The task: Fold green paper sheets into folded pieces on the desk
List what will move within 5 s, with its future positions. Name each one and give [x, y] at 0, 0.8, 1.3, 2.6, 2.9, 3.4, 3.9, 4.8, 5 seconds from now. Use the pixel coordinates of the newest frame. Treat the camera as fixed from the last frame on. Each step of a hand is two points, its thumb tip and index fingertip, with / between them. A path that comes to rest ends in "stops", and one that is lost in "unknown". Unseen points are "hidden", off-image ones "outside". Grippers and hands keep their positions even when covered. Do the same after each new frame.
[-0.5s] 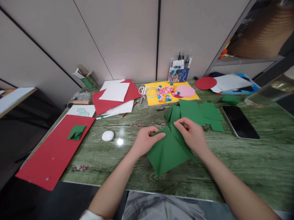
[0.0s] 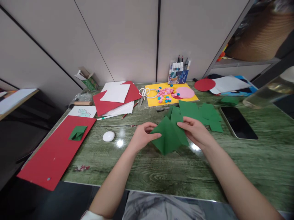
creased green paper sheet: [167, 136] [171, 129] [169, 128] [167, 129] [166, 129] [166, 128] [164, 126] [163, 122] [163, 122]
green paper strip: hidden hidden hidden hidden hidden hidden [188, 119] [184, 115] [186, 115]
left hand: [162, 135]/[159, 129] [162, 132]/[162, 125] [163, 134]/[162, 123] [162, 133]/[161, 124] [163, 133]/[162, 124] [162, 133]/[162, 124] [162, 132]/[160, 123] [163, 133]/[160, 120] [163, 134]/[160, 120]
right hand: [178, 124]/[178, 122] [186, 115]/[190, 125] [187, 116]/[190, 126] [189, 116]/[193, 127] [189, 116]/[191, 127] [189, 116]/[192, 127] [193, 114]/[194, 126] [185, 116]/[190, 122] [188, 115]/[194, 123]

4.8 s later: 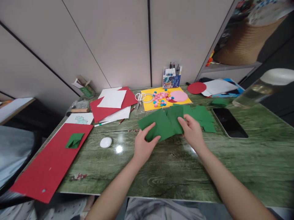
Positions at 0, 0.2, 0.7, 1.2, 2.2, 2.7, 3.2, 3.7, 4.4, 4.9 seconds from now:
creased green paper sheet: [157, 125] [157, 125] [155, 124] [144, 119] [178, 119] [178, 117] stops
green paper strip: [177, 118] [179, 118] [183, 116] [201, 113] hidden hidden hidden hidden hidden hidden
green paper sheet: [181, 110] [181, 110] [181, 110] [181, 110] [202, 103] [162, 122] [158, 135] [154, 133] [156, 125] [178, 167]
left hand: [158, 136]/[155, 123] [158, 137]/[155, 124] [156, 135]/[152, 122] [144, 128]/[141, 119] [173, 126]/[170, 109] [151, 121]/[158, 116] [148, 127]/[154, 125] [144, 126]/[150, 123] [146, 126]/[150, 118] [156, 131]/[164, 128]
right hand: [178, 119]/[183, 125] [180, 118]/[186, 126] [190, 113]/[190, 118] [200, 113]/[202, 106] [210, 108]/[209, 104] [176, 136]/[160, 129] [182, 121]/[180, 110] [171, 145]/[170, 140] [166, 133]/[164, 128] [174, 137]/[173, 138]

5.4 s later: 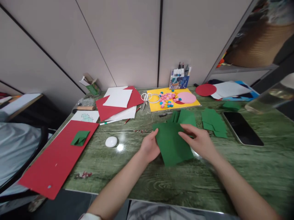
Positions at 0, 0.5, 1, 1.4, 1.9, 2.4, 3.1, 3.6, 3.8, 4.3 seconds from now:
green paper sheet: [173, 144] [167, 147] [168, 149] [172, 172] [172, 152] [171, 148] stops
left hand: [159, 129]/[167, 126] [153, 124]/[164, 122] [160, 129]/[165, 124] [178, 152]/[187, 156] [175, 150]/[173, 146] [172, 144]/[171, 134] [171, 142]/[173, 134] [169, 140]/[172, 133] stops
right hand: [180, 133]/[176, 125] [176, 145]/[162, 138] [172, 153]/[163, 142] [171, 144]/[169, 143] [177, 135]/[179, 135] [176, 136]/[175, 135] [181, 129]/[179, 128] [180, 131]/[178, 128] [178, 133]/[175, 131] [178, 133]/[176, 131]

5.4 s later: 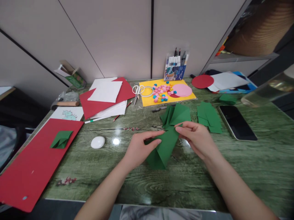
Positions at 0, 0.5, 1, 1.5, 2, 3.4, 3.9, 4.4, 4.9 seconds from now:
right hand: [176, 128]/[177, 130] [176, 128]/[176, 128] [177, 127]/[176, 126] [177, 126]/[177, 126] [180, 124]/[178, 126] [178, 125]/[178, 129] [179, 124]/[180, 130] [180, 124]/[180, 129] [175, 128]/[182, 136]

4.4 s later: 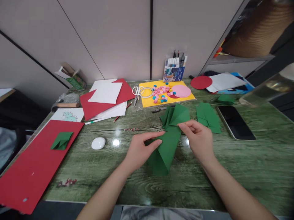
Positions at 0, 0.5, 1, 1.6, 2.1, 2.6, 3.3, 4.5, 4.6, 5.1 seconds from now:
green paper sheet: [166, 151] [165, 149] [164, 149] [164, 147] [164, 146] [163, 145] [164, 146] [167, 148] [168, 149] [169, 151]
left hand: [161, 141]/[164, 134] [159, 140]/[163, 132] [159, 140]/[161, 130] [158, 138]/[160, 130] [158, 137]/[160, 130] [158, 137]/[159, 129] [157, 136]/[158, 128] [161, 140]/[164, 135] [162, 141]/[166, 136] [162, 141]/[169, 140]
right hand: [179, 125]/[180, 129] [174, 129]/[181, 136] [173, 130]/[183, 137] [171, 131]/[179, 139] [170, 132]/[181, 140] [169, 132]/[177, 140] [169, 131]/[176, 140] [179, 127]/[182, 133] [181, 126]/[185, 133] [183, 124]/[183, 127]

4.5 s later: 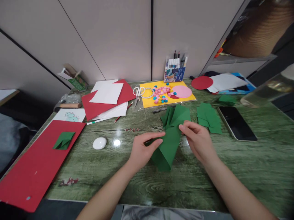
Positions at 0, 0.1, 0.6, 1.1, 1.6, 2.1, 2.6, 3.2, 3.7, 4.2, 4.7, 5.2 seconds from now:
green paper sheet: [168, 149] [168, 149] [169, 151] [168, 151] [169, 150] [169, 153] [170, 153] [167, 143] [167, 142] [166, 141] [169, 145] [168, 150]
left hand: [161, 140]/[164, 135] [162, 141]/[166, 136] [163, 142]/[169, 141] [163, 142]/[166, 134] [163, 141]/[164, 132] [165, 146]/[171, 144] [164, 143]/[167, 137] [162, 140]/[164, 134] [161, 139]/[164, 133] [160, 140]/[166, 138] [162, 143]/[168, 143] [162, 143]/[168, 139]
right hand: [179, 127]/[183, 133] [181, 126]/[185, 133] [183, 125]/[184, 128] [182, 124]/[183, 129] [182, 123]/[183, 128] [179, 124]/[182, 132] [174, 132]/[181, 137] [172, 132]/[179, 140] [172, 135]/[179, 141] [171, 135]/[178, 141] [172, 132]/[180, 139] [172, 132]/[181, 139]

